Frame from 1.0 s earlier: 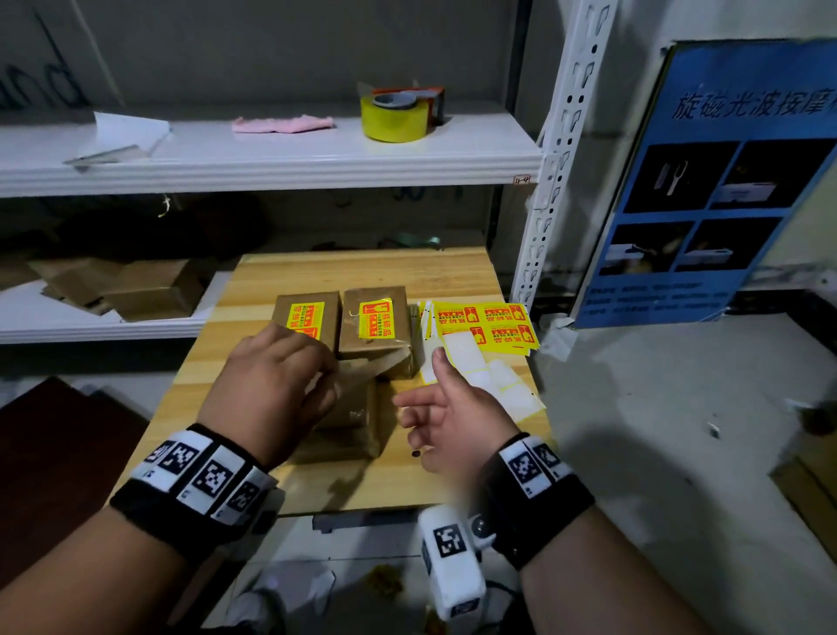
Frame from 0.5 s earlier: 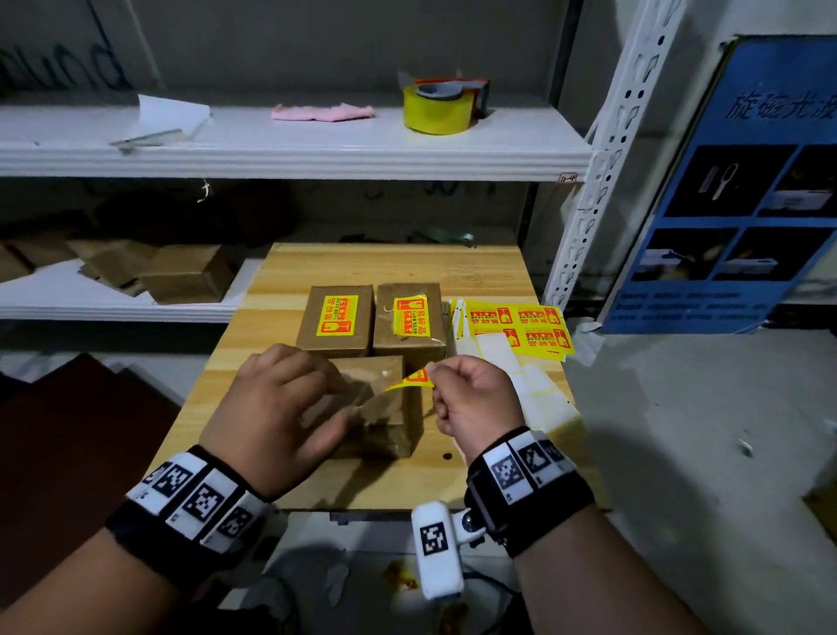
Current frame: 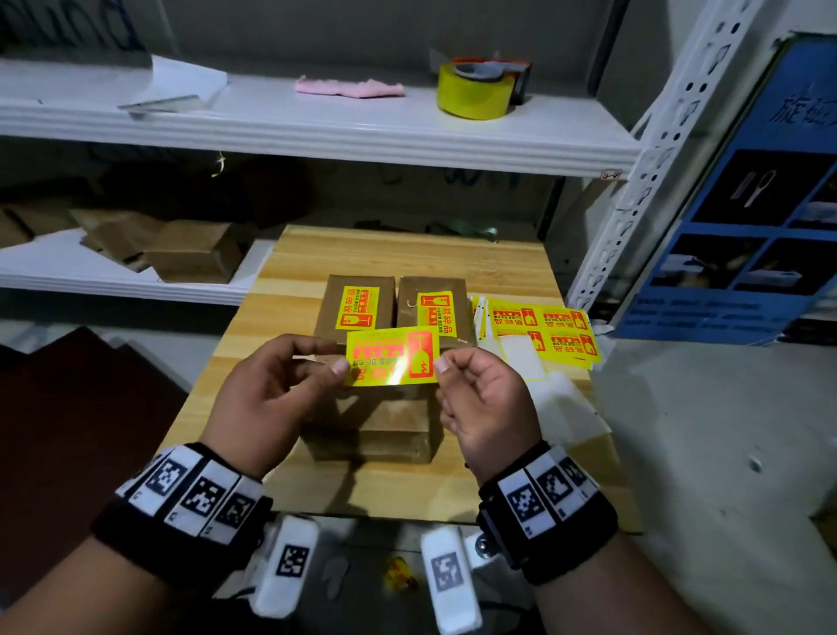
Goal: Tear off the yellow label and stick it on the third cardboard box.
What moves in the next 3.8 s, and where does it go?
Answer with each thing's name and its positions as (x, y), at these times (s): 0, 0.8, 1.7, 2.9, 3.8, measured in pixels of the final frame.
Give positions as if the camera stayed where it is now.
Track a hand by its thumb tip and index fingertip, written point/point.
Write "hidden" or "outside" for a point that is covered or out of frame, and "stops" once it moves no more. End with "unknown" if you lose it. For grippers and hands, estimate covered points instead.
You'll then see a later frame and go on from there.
yellow label with red print: (392, 357) (373, 385) (371, 392) (359, 402) (273, 299)
small brown cardboard box: (373, 412) (373, 412) (369, 410) (363, 421) (279, 322)
left hand: (349, 367)/(339, 350) (339, 389)/(318, 368) (357, 375)/(318, 362) (345, 407)/(316, 380) (260, 300)/(222, 319)
right hand: (439, 357)/(433, 371) (407, 391)/(424, 409) (356, 425)/(381, 361) (365, 460)/(406, 353) (406, 349)/(430, 315)

